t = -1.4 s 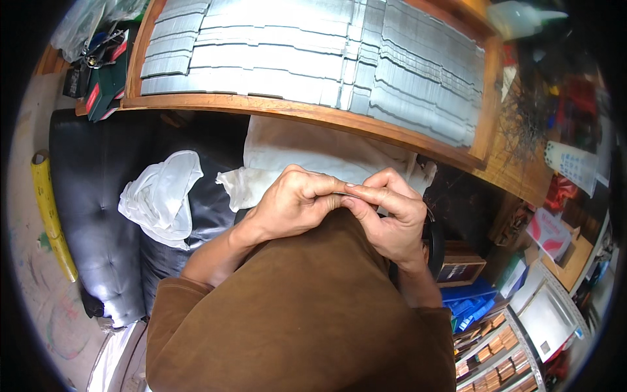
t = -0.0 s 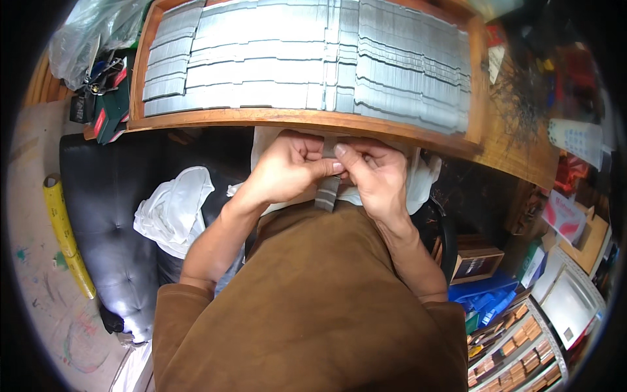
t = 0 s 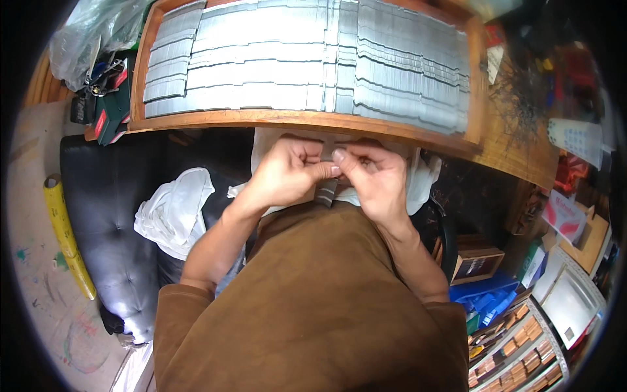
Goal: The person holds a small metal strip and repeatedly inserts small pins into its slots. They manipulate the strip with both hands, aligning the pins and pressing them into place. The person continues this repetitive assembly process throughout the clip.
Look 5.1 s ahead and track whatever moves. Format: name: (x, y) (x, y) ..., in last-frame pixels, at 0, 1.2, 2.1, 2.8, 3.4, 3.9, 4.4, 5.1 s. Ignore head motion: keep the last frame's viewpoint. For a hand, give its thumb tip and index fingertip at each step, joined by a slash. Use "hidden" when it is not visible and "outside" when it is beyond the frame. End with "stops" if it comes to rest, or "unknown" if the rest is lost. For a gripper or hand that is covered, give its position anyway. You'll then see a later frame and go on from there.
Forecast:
bundle of thin grey metal strips: (328, 176) (337, 190) (332, 193) (332, 191) stops
left hand: (342, 165)/(345, 161) (335, 195)/(341, 187) stops
right hand: (338, 154)/(336, 148) (393, 222)/(375, 192) (334, 200)/(339, 190) (338, 196)/(346, 186) (339, 196)/(349, 190) (339, 198)/(348, 192) (342, 194)/(350, 192) (382, 191)/(388, 190)

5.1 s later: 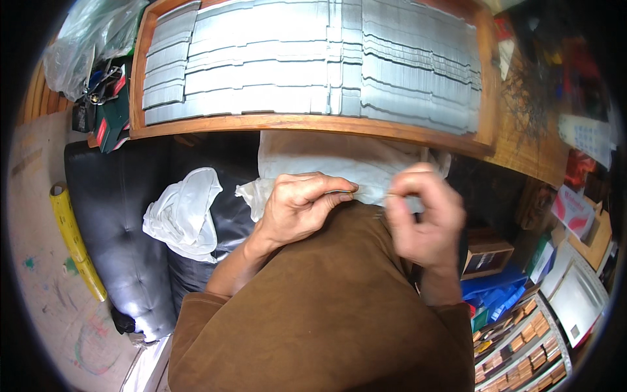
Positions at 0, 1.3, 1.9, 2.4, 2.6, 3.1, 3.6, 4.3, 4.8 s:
bundle of thin grey metal strips: (345, 191) (341, 196) (340, 197) (342, 196) (343, 194) (346, 192) (343, 182) (346, 197) (330, 211)
left hand: (344, 195)/(349, 187) (345, 202)/(355, 189) (347, 203)/(355, 189) (350, 202)/(356, 189) (350, 201)/(357, 186) (351, 199)/(357, 185) (352, 186)/(353, 176) (363, 211)/(364, 202) (341, 192)/(350, 182)
right hand: (392, 193)/(398, 192) (346, 201)/(351, 189) (345, 201)/(351, 192) (348, 198)/(355, 193) (348, 195)/(353, 190) (350, 192)/(357, 190) (587, 150)/(588, 147) (358, 180)/(363, 179) (319, 166)/(323, 153)

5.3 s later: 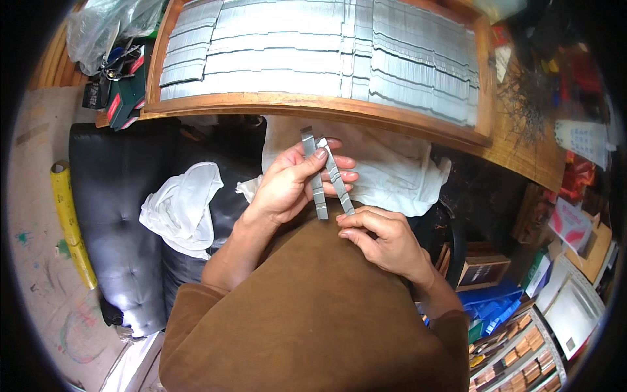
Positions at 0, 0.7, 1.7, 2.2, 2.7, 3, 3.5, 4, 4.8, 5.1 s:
bundle of thin grey metal strips: (317, 175) (359, 182) (352, 192) (346, 186) (344, 174) stops
left hand: (321, 147)/(338, 144) (365, 164)/(375, 167) (366, 177)/(369, 174) (360, 168)/(363, 168) (357, 159)/(360, 158) (358, 160)/(357, 165) stops
right hand: (345, 236)/(345, 224) (348, 240)/(348, 227) (369, 168)/(367, 159) (363, 152)/(356, 149) (354, 147)/(354, 137) (355, 148)/(356, 139) (356, 146)/(356, 139) (358, 147)/(357, 144) stops

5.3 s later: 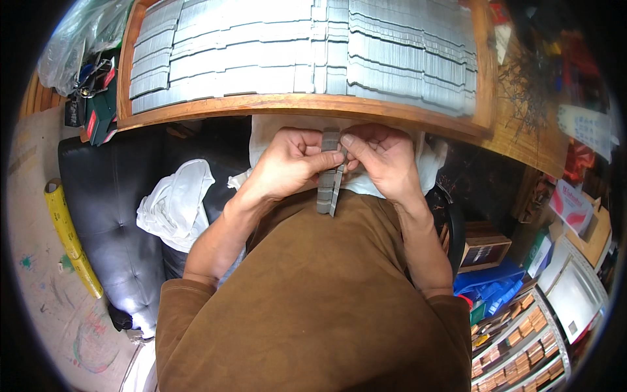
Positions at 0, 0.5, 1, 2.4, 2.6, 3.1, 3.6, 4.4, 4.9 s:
right hand: (346, 137)/(342, 137) (345, 142)/(341, 141) (560, 148)/(555, 136) (346, 134)/(340, 131) (344, 139)/(340, 132) (343, 139)/(344, 131) (345, 139)/(346, 130) (346, 137)/(345, 130) (348, 137)/(344, 138)

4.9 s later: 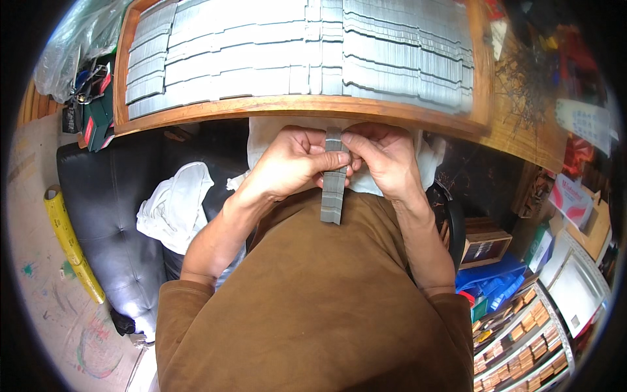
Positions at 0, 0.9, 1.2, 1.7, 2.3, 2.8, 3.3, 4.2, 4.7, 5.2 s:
bundle of thin grey metal strips: (334, 175) (332, 178) (329, 169) (344, 188) (346, 178) (348, 168) (339, 184) (332, 174) (331, 179) (332, 180)
left hand: (350, 155)/(353, 159) (351, 159)/(348, 166) (342, 151)/(342, 151) (361, 171)/(362, 172) (361, 157)/(361, 155) (361, 150)/(360, 146) (351, 163)/(353, 162) (344, 158)/(347, 159) (344, 165)/(346, 165) (343, 164)/(347, 164)
right hand: (345, 137)/(341, 137) (350, 139)/(345, 141) (529, 145)/(520, 138) (365, 149)/(358, 152) (346, 239)/(347, 228) (337, 225)/(337, 217) (365, 155)/(361, 143) (341, 146)/(340, 134) stops

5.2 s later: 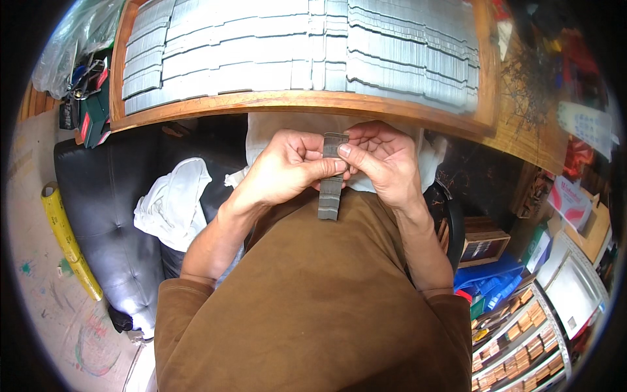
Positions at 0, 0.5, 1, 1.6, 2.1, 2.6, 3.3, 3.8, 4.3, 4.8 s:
bundle of thin grey metal strips: (332, 177) (332, 178) (333, 180) (334, 179) (339, 184) (341, 188) (340, 187) (338, 186) (332, 178) (337, 183)
left hand: (344, 162)/(348, 161) (342, 164)/(342, 166) (344, 167)/(347, 166) (349, 164)/(350, 161) (353, 170)/(355, 170) (355, 173)/(359, 173) (356, 169)/(359, 172) (352, 173)/(353, 176) (348, 163)/(349, 164) (354, 167)/(356, 169)
right hand: (344, 148)/(344, 134) (347, 148)/(346, 136) (353, 147)/(347, 144) (507, 166)/(505, 152) (354, 154)/(351, 147) (352, 160)/(351, 151) (355, 157)/(353, 150) (352, 154)/(350, 153) (440, 165)/(436, 162) (377, 165)/(372, 163)

